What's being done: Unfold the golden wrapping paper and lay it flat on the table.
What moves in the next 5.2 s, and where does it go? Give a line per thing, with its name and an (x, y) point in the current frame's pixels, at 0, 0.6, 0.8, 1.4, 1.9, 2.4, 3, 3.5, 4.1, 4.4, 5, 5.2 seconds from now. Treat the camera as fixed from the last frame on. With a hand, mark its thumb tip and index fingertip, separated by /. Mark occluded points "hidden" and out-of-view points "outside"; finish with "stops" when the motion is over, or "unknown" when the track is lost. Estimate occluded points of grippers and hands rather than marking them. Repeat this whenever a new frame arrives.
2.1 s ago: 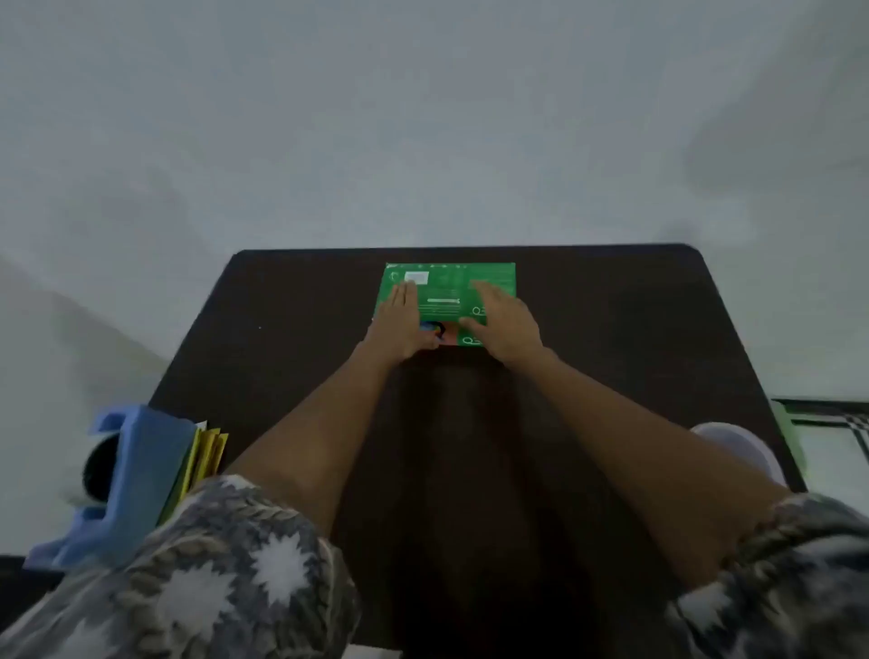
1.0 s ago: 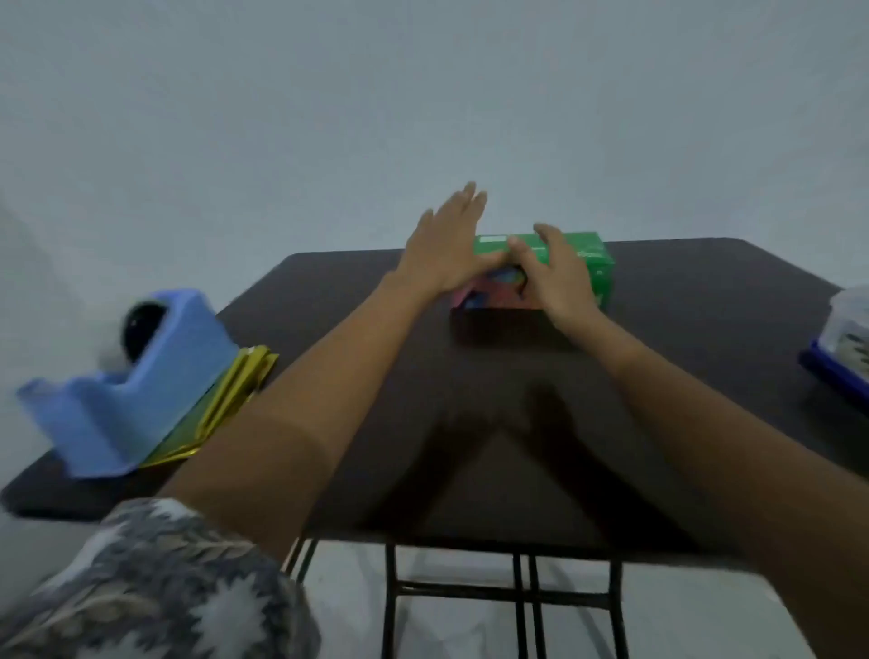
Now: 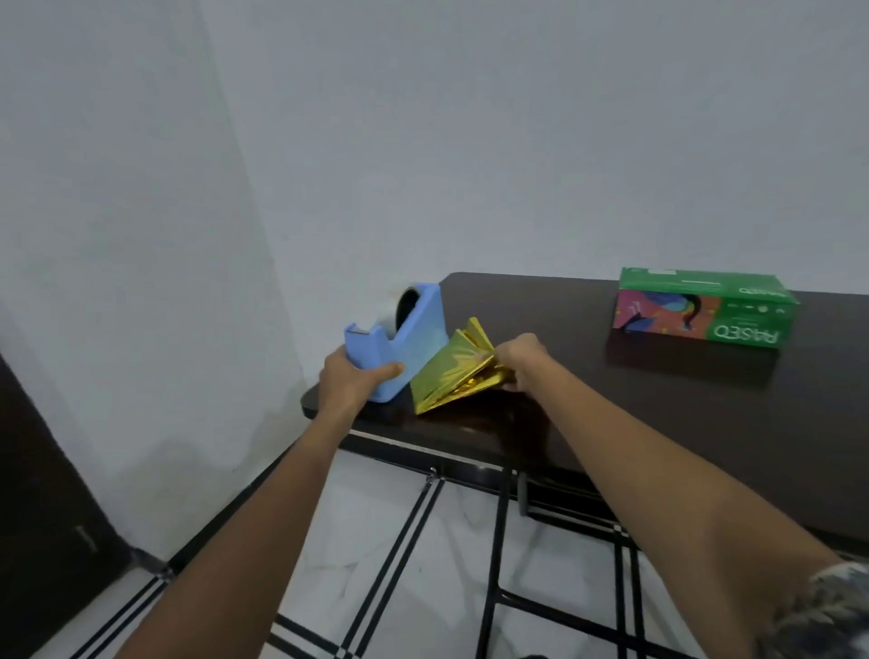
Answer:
green Paseo tissue box: (703, 307) (703, 307) (703, 307) (699, 309) (862, 355) outside stops
gold and silver wrapping paper: (459, 370) (626, 386) (603, 375) (601, 381) (603, 370) (606, 367) (623, 361) (631, 352) (615, 338) (592, 345) (614, 365) (635, 354)
left hand: (403, 363)/(366, 349) (658, 327)/(634, 294) (669, 362)/(642, 337) (666, 360)/(643, 336) (670, 351)/(641, 341) (660, 370)/(630, 365) (542, 293)/(531, 294) (686, 327)/(683, 327) (533, 292)/(538, 290) (735, 316)/(717, 228) (576, 280)/(557, 287) (619, 266)/(608, 221)
right hand: (471, 363)/(491, 362) (667, 351)/(696, 399) (758, 315)/(767, 343) (693, 291)/(732, 288) (796, 328)/(849, 306) (822, 311)/outside (709, 359)/(734, 335) (703, 344)/(723, 325) (761, 327)/(763, 341) (754, 327)/(749, 337) (679, 359)/(688, 322) (677, 367)/(700, 333)

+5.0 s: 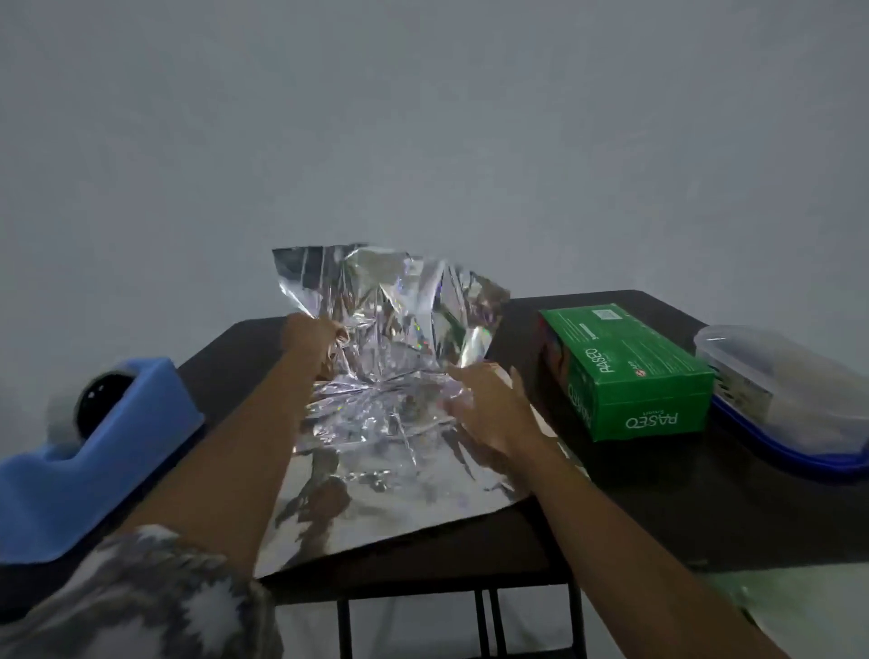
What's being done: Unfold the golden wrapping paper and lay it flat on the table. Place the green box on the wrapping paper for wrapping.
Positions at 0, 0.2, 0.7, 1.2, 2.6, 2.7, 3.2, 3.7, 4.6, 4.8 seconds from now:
green Paseo tissue box: (625, 371) (625, 371) (625, 371) (625, 371) (625, 371) (625, 371) (625, 371) (595, 356) (428, 321) (419, 330)
gold and silver wrapping paper: (396, 405) (408, 390) (415, 385) (426, 398) (434, 406) (434, 410) (435, 433) stops
left hand: (340, 324)/(324, 333) (368, 307)/(346, 262) (408, 388)/(397, 365) (419, 377)/(395, 377) (461, 382)/(457, 362) (481, 397)/(476, 373) (497, 430)/(485, 423) (500, 429)/(491, 401) (328, 289)/(365, 329) (341, 298)/(365, 316)
right hand: (440, 393)/(446, 352) (444, 399)/(463, 358) (453, 362)/(454, 343) (469, 370)/(481, 354) (458, 327)/(478, 291) (473, 314)/(497, 270) (562, 375)/(687, 322) (568, 353)/(679, 307) (474, 321)/(541, 269) (467, 323)/(522, 271)

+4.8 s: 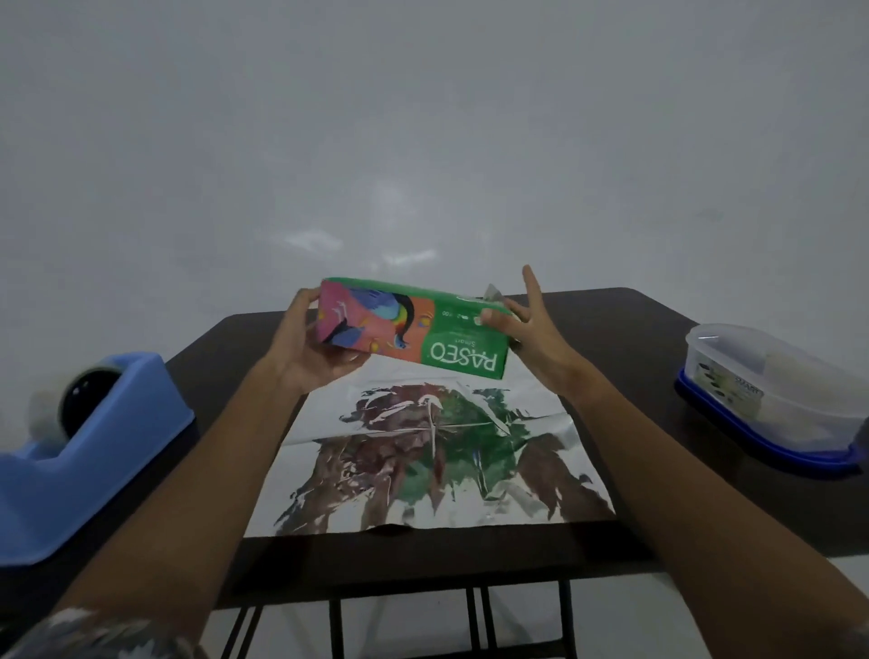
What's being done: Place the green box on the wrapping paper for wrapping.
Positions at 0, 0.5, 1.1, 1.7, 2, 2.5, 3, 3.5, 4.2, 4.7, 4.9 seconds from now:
green Paseo tissue box: (414, 326) (434, 352) (429, 357) (433, 353) (432, 351) (432, 349) (432, 359) stops
gold and silver wrapping paper: (429, 425) (429, 425) (429, 425) (429, 425) (429, 425) (429, 425) (429, 425) (429, 425) (429, 425) (431, 403) (430, 377)
left hand: (335, 293)/(359, 311) (344, 318)/(370, 352) (386, 333)/(373, 348) (377, 330)/(359, 346) (377, 325)/(360, 345) (400, 369)/(380, 327) (322, 329)/(344, 346) (312, 332)/(339, 355) (348, 311)/(362, 313) (376, 328)/(373, 324) (368, 307)/(372, 301)
right hand: (463, 320)/(518, 268) (489, 300)/(493, 306) (491, 310)/(479, 321) (496, 330)/(494, 332) (503, 337)/(490, 331) (533, 317)/(511, 326) (547, 319)/(527, 326) (547, 321)/(523, 333) (497, 298)/(500, 302) (485, 326)/(490, 323) (482, 296)/(483, 287)

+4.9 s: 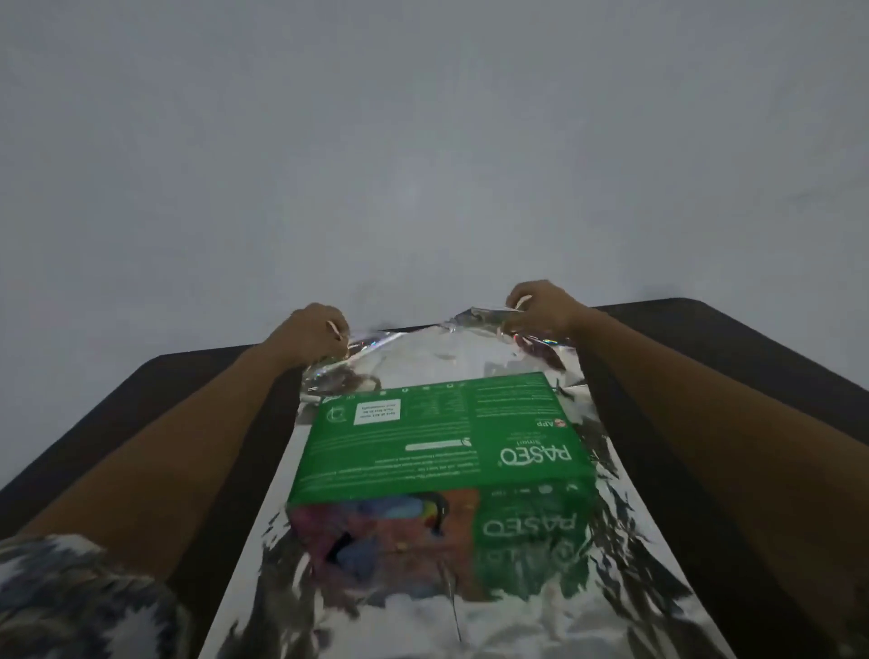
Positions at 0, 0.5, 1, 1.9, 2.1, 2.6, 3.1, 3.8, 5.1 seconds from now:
gold and silver wrapping paper: (451, 564) outside outside outside outside outside outside outside outside
left hand: (341, 353)/(346, 344) (266, 429)/(285, 423) (272, 463)/(293, 436) (372, 566)/(344, 494) (359, 550)/(335, 496) (383, 509)/(392, 412) (391, 513)/(391, 409) (390, 520)/(384, 431) (379, 514)/(360, 427)
right hand: (506, 331)/(509, 320) (598, 411)/(591, 410) (419, 511)/(406, 382) (408, 502)/(394, 388) (406, 500)/(395, 388) (425, 496)/(410, 383) (539, 483)/(528, 403) (554, 514)/(561, 481) (426, 500)/(412, 414)

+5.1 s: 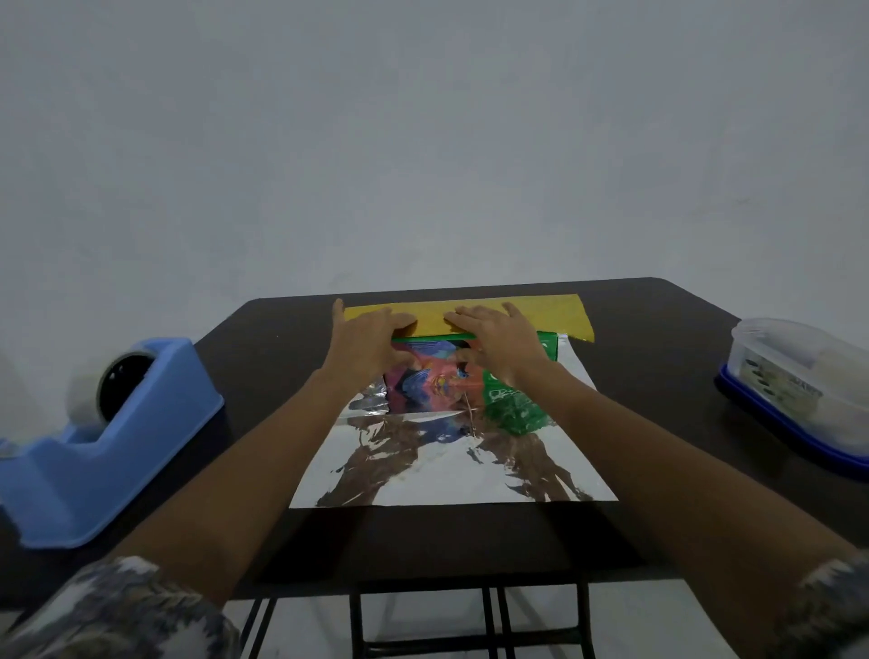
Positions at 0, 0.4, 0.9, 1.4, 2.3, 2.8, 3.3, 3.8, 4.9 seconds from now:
left hand: (423, 355)/(413, 313) (425, 359)/(415, 322) (426, 357)/(417, 317) (407, 357)/(399, 314) (411, 354)/(398, 276) (411, 320)/(405, 317) (404, 332)/(405, 331) (402, 333)/(402, 332) (257, 318)/(249, 294)
right hand: (451, 350)/(445, 306) (456, 357)/(455, 308) (490, 287)/(491, 261) (431, 335)/(423, 306) (441, 362)/(438, 278) (445, 355)/(434, 307) (442, 359)/(436, 310) (528, 333)/(512, 314) (422, 349)/(414, 309)

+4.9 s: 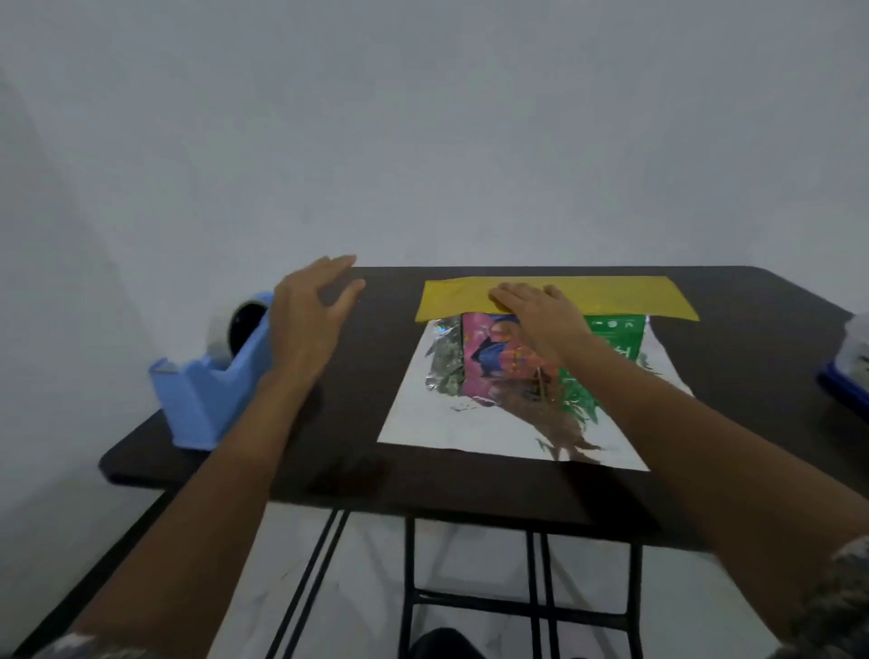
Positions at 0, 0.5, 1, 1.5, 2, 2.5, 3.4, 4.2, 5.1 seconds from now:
blue tape dispenser: (217, 376) (250, 362) (362, 331) (369, 329) (375, 331) stops
left hand: (357, 277)/(351, 255) (253, 381)/(189, 366) (373, 345)/(315, 319) (349, 297)/(340, 320) (360, 315)/(349, 320) (360, 311)/(354, 317) (362, 295)/(363, 304) (350, 289)/(351, 300) (355, 319)/(354, 348)

